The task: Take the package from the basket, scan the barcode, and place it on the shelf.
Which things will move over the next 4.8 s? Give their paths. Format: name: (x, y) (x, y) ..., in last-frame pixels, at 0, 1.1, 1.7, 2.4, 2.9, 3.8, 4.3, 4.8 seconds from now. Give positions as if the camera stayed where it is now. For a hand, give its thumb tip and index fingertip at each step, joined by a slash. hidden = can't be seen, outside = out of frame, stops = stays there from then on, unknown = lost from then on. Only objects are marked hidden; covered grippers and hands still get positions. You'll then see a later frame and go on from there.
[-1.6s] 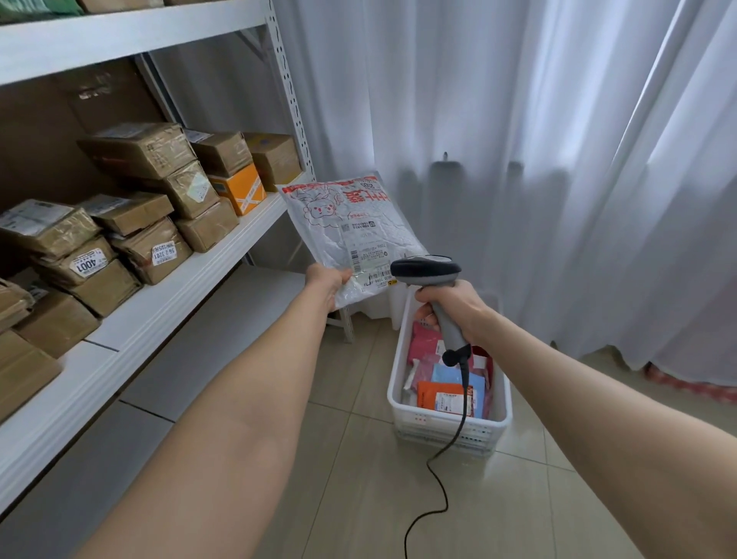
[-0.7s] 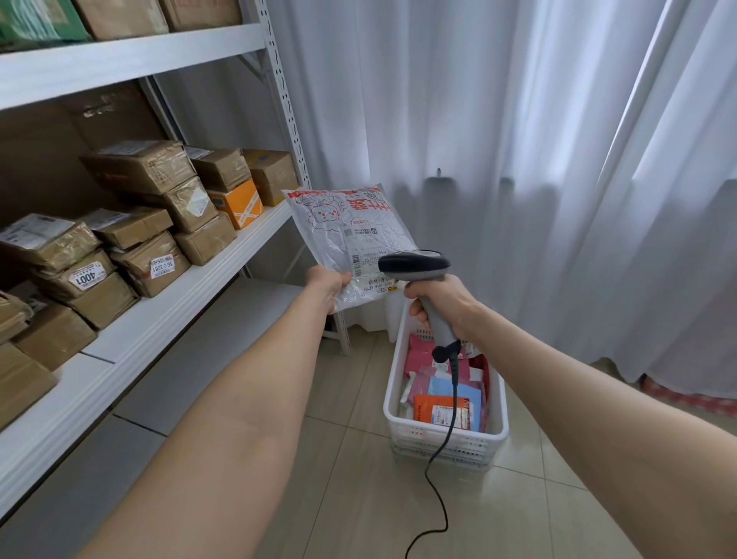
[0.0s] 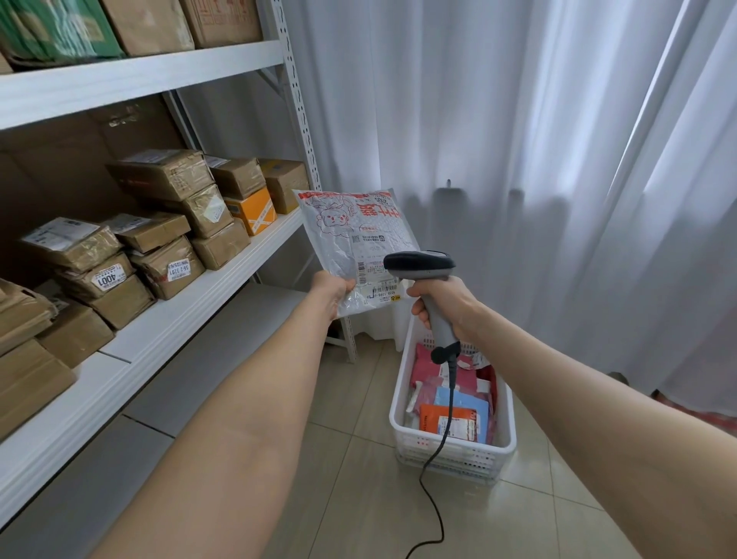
grey and black barcode scanner: (430, 286) (396, 261) (370, 267) (375, 326) (376, 338) (293, 402) (198, 530) outside
white mailer with red print: (358, 248) (308, 238) (273, 301) (307, 328) (292, 345) (236, 443) outside outside
left hand: (356, 287)/(352, 282) (287, 269)/(293, 262) (241, 290)/(243, 282) (265, 319)/(215, 303) (285, 381)/(275, 379) (212, 467)/(202, 468) outside outside
right hand: (410, 296)/(409, 296) (369, 271)/(380, 269) (347, 279)/(354, 277) (352, 336)/(361, 333) (355, 347)/(364, 344) (277, 420)/(284, 413) (175, 555)/(185, 545) outside

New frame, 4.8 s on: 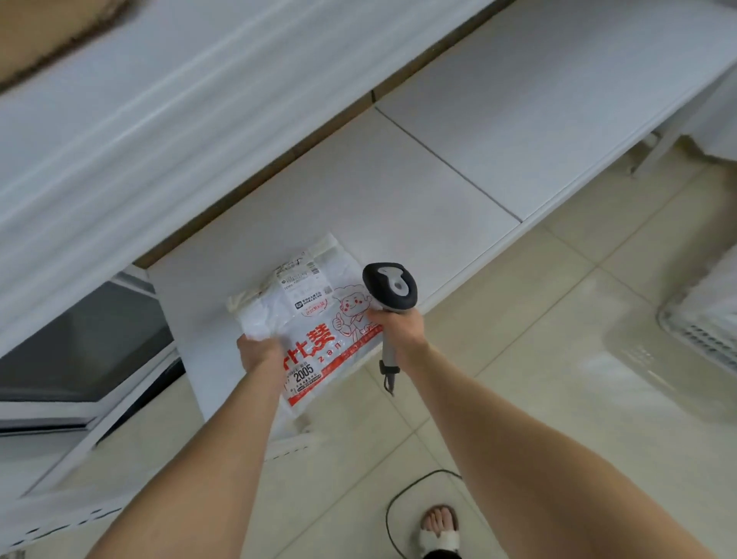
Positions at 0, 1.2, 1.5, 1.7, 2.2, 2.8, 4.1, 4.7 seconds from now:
grey and black barcode scanner: (390, 307) outside outside outside outside outside outside hidden
white mailer with red print: (309, 318) (290, 318) stops
left hand: (282, 340)/(257, 338) outside outside outside outside outside outside outside
right hand: (368, 321)/(372, 308) outside outside outside outside outside outside unknown

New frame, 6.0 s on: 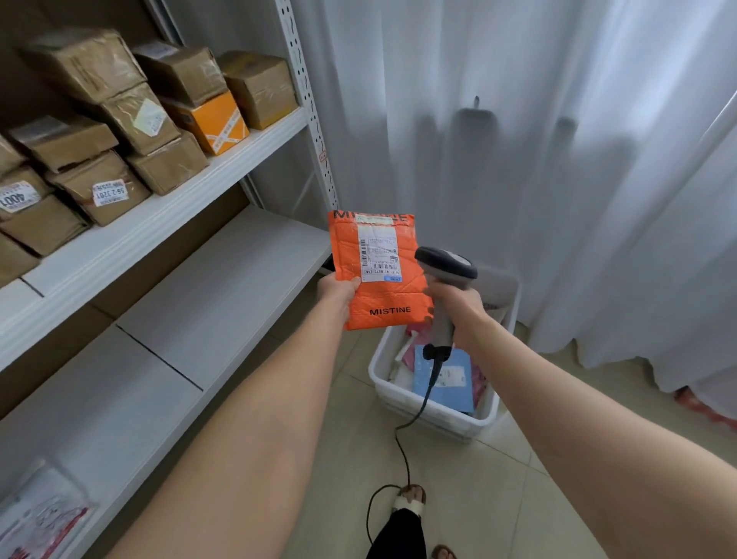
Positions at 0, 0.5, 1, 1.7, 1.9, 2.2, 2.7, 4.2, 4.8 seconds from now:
grey and black barcode scanner: (444, 284) (334, 331) (177, 391) (112, 445) (106, 451) (104, 453) (150, 411) (476, 363) (473, 369)
orange Mistine mailer: (379, 269) (269, 334) (128, 396) (75, 465) (73, 473) (74, 479) (67, 461) stops
left hand: (361, 283)/(358, 275) (247, 352)/(245, 344) (102, 429)/(103, 421) (50, 497)/(46, 485) (51, 503)/(50, 493) (51, 495)/(48, 503) (109, 420)/(108, 411) (440, 347)/(435, 339) (449, 365)/(442, 345)
right hand: (424, 295)/(427, 291) (314, 340)/(322, 336) (160, 406)/(166, 401) (96, 461)/(99, 455) (90, 465)/(93, 459) (89, 468)/(94, 461) (134, 423)/(135, 418) (470, 348)/(464, 359) (467, 358)/(462, 367)

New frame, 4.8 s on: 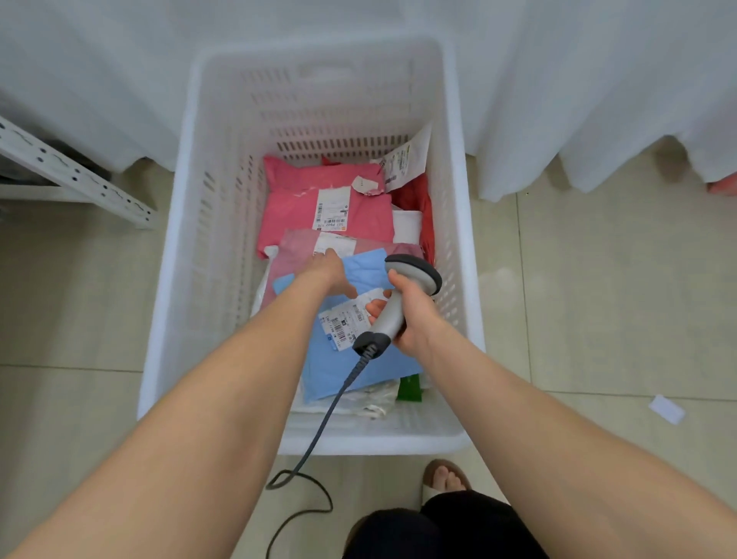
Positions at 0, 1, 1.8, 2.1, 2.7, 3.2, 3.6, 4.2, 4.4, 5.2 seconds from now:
grey and black barcode scanner: (403, 292) hidden hidden hidden hidden hidden hidden hidden hidden outside
light blue mailer: (349, 323) hidden hidden hidden hidden hidden hidden hidden hidden outside

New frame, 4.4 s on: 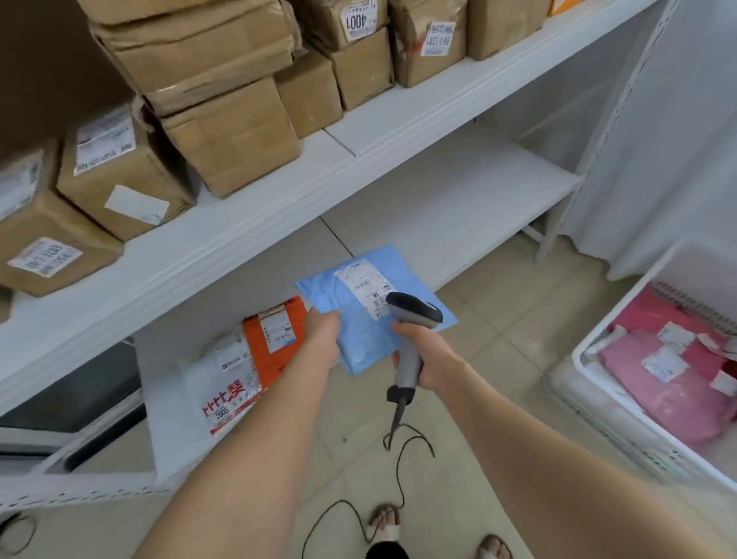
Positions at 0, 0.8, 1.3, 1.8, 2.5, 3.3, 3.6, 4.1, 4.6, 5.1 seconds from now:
grey and black barcode scanner: (412, 327) (349, 331) (330, 331) (361, 322) (724, 400) outside outside (732, 391) outside outside
light blue mailer: (371, 305) (353, 313) (337, 313) (328, 309) (304, 289) stops
pale pink mailer: (668, 383) (668, 383) (668, 383) (668, 383) (668, 383) (668, 383) (668, 383) (663, 363) (733, 319) outside
left hand: (342, 308)/(345, 305) (306, 340)/(299, 329) (293, 345)/(280, 329) (313, 320)/(312, 302) (611, 342)/(609, 317) (712, 363)/(696, 343) (677, 388)/(645, 381) (664, 372)/(647, 368) (723, 307)/(705, 305) outside
right hand: (390, 332)/(394, 330) (337, 338)/(341, 336) (318, 338)/(321, 337) (343, 326)/(347, 323) (692, 375)/(704, 381) outside (733, 384)/(722, 391) (726, 376)/(711, 383) outside outside

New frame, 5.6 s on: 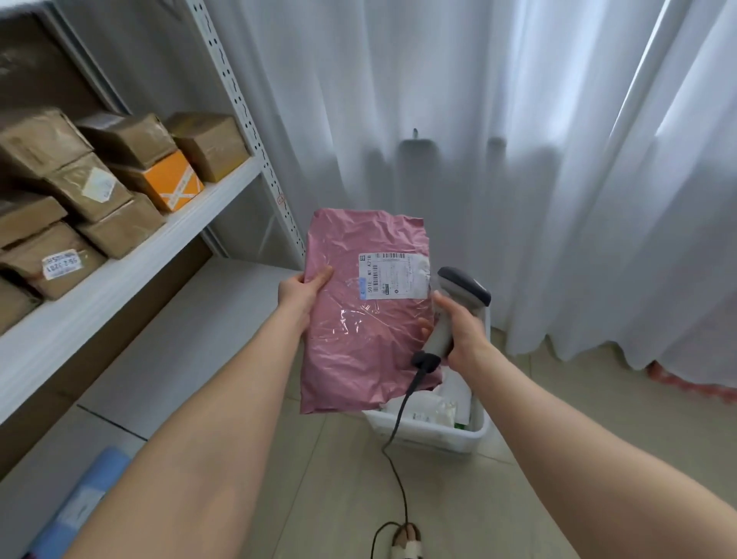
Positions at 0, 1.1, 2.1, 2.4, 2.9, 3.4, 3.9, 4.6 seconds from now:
grey and black barcode scanner: (454, 304) (334, 327) (324, 326) (321, 325) (319, 324) (311, 327) (299, 375) (209, 416)
pale pink mailer: (366, 309) (291, 330) (279, 338) (278, 338) (277, 339) (269, 345) (216, 387) (151, 461)
left hand: (336, 267)/(323, 276) (263, 321)/(252, 314) (248, 325)/(230, 320) (246, 325)/(228, 321) (242, 328)/(225, 325) (232, 332)/(212, 331) (162, 383)/(153, 386) (118, 495)/(115, 490)
right hand: (428, 295)/(429, 304) (311, 342)/(314, 339) (302, 337)/(307, 342) (301, 340)/(304, 343) (294, 335)/(300, 337) (287, 340)/(293, 341) (271, 391)/(292, 386) (190, 435)/(198, 432)

